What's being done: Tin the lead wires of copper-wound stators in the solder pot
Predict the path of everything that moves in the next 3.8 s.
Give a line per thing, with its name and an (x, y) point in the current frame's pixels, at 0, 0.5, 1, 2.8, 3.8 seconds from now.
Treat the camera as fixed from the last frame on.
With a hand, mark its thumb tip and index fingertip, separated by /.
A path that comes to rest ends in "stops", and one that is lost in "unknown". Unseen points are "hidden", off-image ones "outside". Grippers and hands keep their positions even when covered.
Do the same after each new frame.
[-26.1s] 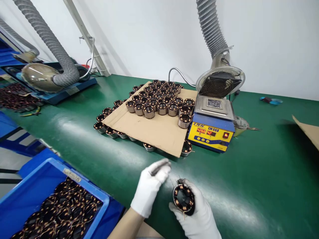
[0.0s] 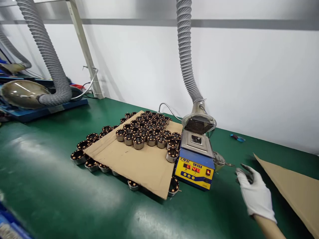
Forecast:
copper-wound stator: (172, 155) (171, 154) outside outside outside
right hand: (234, 169)/(236, 165) (170, 161)/(170, 160) outside outside outside

